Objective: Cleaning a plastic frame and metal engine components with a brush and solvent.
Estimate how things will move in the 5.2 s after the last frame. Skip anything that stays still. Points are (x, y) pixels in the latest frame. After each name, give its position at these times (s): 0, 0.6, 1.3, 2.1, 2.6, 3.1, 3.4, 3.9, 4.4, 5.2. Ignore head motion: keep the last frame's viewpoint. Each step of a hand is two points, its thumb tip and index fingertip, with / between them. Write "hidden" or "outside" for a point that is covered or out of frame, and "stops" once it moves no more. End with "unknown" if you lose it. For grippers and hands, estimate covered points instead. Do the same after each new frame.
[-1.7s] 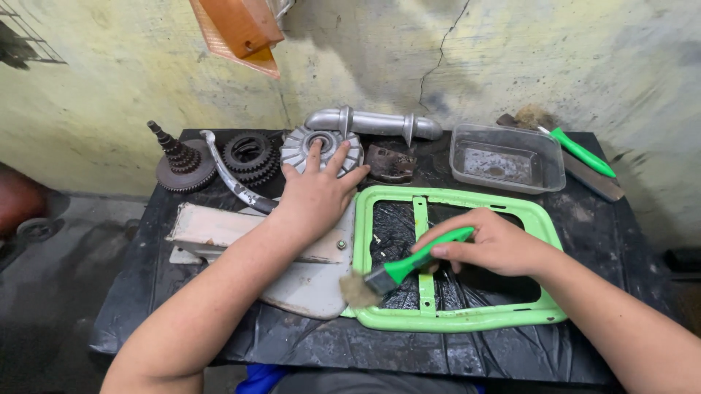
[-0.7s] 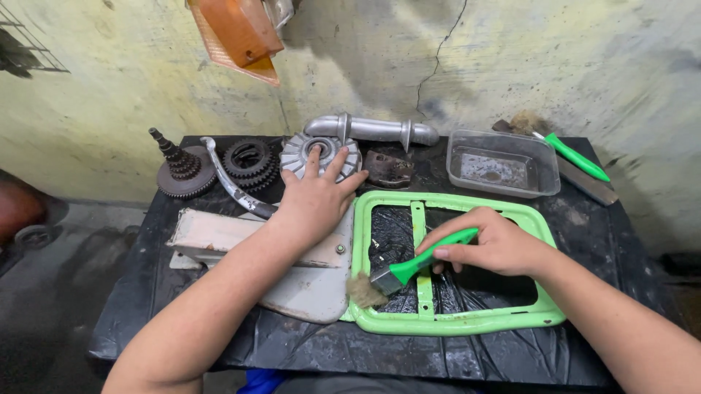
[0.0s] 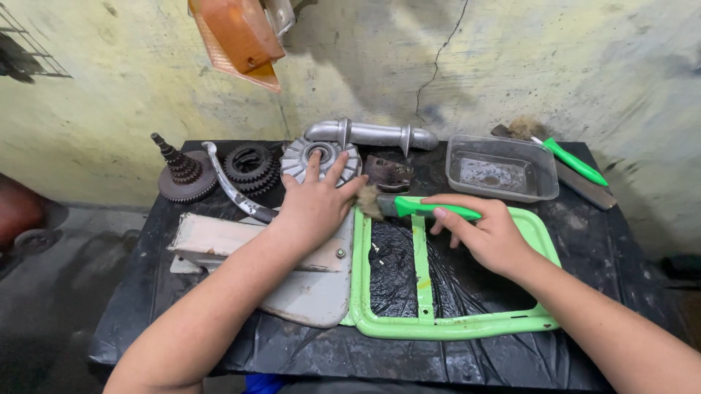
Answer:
green-handled paintbrush: (416, 208) (414, 210) (410, 212) (404, 271) (406, 275) (417, 213) (415, 229) (415, 216) (410, 270) (403, 265)
left hand: (351, 198)/(359, 183) (349, 199)/(360, 182) (349, 198)/(361, 182) (351, 197)/(360, 182) (350, 197)/(361, 181) (350, 198)/(359, 174) (349, 199)/(342, 165) stops
right hand: (439, 214)/(425, 201) (436, 220)/(422, 203) (431, 222)/(419, 205) (432, 262)/(410, 259) (436, 274)/(411, 267) (439, 221)/(429, 204) (438, 229)/(426, 223) (420, 227)/(416, 212) (422, 268)/(409, 260) (420, 265)/(403, 256)

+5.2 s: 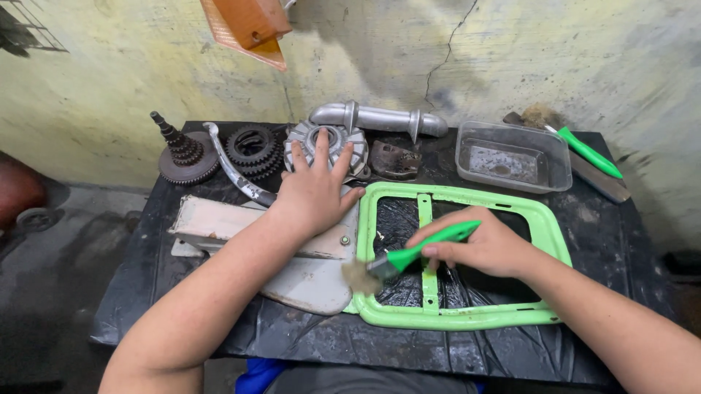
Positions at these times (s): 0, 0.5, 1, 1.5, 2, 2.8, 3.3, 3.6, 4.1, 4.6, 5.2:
green-handled paintbrush: (409, 254) (416, 273) (417, 220) (425, 197) (418, 206) (436, 193) (420, 210) (416, 261) (433, 196) (412, 272) (433, 199)
right hand: (426, 254)/(409, 245) (429, 271)/(412, 265) (425, 224)/(414, 212) (431, 205)/(429, 191) (425, 211)/(417, 199) (442, 194)/(438, 183) (429, 211)/(417, 203) (426, 248)/(412, 253) (437, 197)/(433, 190) (425, 262)/(408, 260) (434, 203)/(425, 192)

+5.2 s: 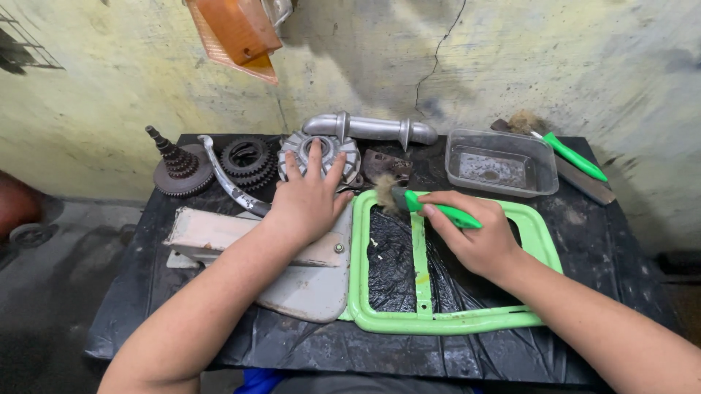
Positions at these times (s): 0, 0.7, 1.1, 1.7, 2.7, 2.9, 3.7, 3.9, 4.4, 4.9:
green-handled paintbrush: (424, 205) (405, 257) (419, 208) (407, 237) (414, 203) (408, 228) (401, 236) (400, 243) (400, 273) (402, 274)
right hand: (425, 208)/(416, 198) (416, 256)/(398, 257) (422, 212)/(415, 199) (415, 238)/(400, 231) (418, 210)/(410, 197) (420, 230)/(404, 224) (408, 250)/(392, 241) (413, 253)/(399, 247) (413, 268)/(398, 267) (416, 266)/(399, 264)

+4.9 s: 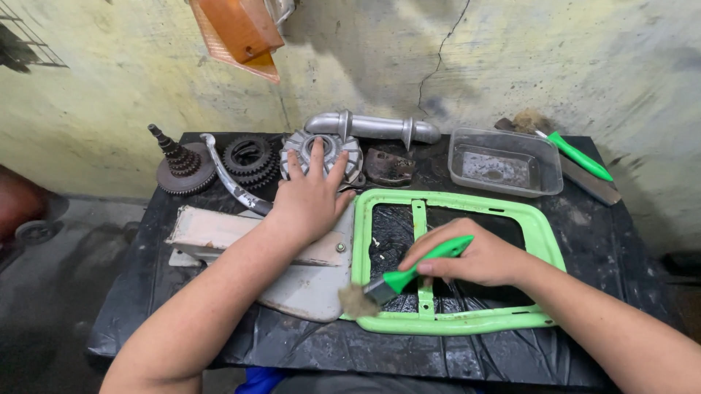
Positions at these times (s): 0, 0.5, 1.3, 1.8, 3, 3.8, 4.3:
green-handled paintbrush: (404, 275) (412, 234) (407, 263) (409, 232) (409, 244) (406, 232) (408, 236)
right hand: (419, 267)/(401, 265) (421, 233)/(407, 229) (418, 256)/(405, 254) (421, 230)/(406, 226) (417, 238)/(408, 244) (415, 221)/(403, 221) (424, 226)/(408, 229)

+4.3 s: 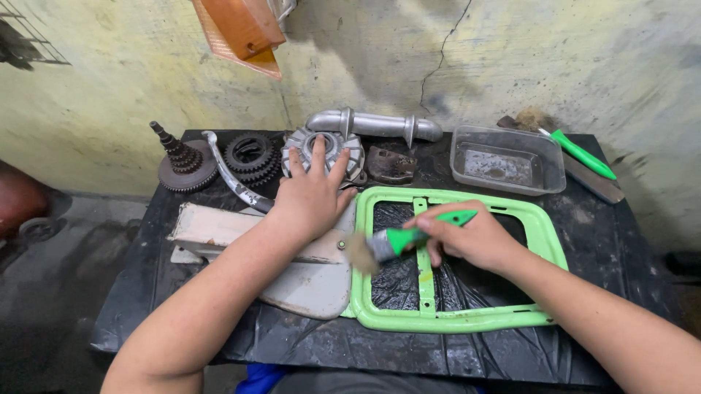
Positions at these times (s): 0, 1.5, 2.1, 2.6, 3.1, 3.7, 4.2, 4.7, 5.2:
green-handled paintbrush: (410, 235) (422, 199) (422, 200) (417, 210) (411, 225) (417, 202) (411, 224) (413, 245) (408, 261)
right hand: (426, 225)/(410, 228) (429, 205)/(418, 194) (427, 208)/(416, 195) (428, 213)/(415, 204) (422, 222)/(407, 216) (424, 207)/(413, 195) (422, 212)/(410, 213) (421, 222)/(409, 236) (415, 236)/(400, 257)

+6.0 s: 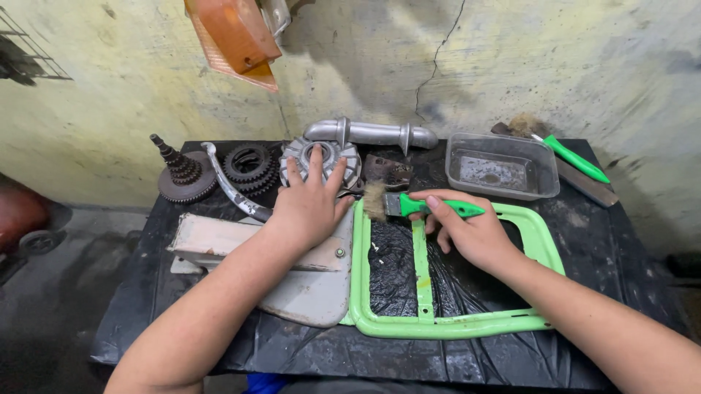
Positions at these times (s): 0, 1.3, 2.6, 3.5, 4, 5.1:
green-handled paintbrush: (419, 206) (421, 203) (411, 264) (414, 222) (418, 204) (415, 216)
left hand: (350, 197)/(340, 162) (350, 197)/(339, 162) (350, 197)/(339, 162) (350, 197)/(340, 162) (361, 182)/(348, 160) (331, 182)/(323, 146)
right hand: (433, 201)/(417, 195) (429, 201)/(419, 195) (418, 245)/(409, 258) (425, 216)/(408, 215) (427, 203)/(416, 198) (429, 209)/(414, 207)

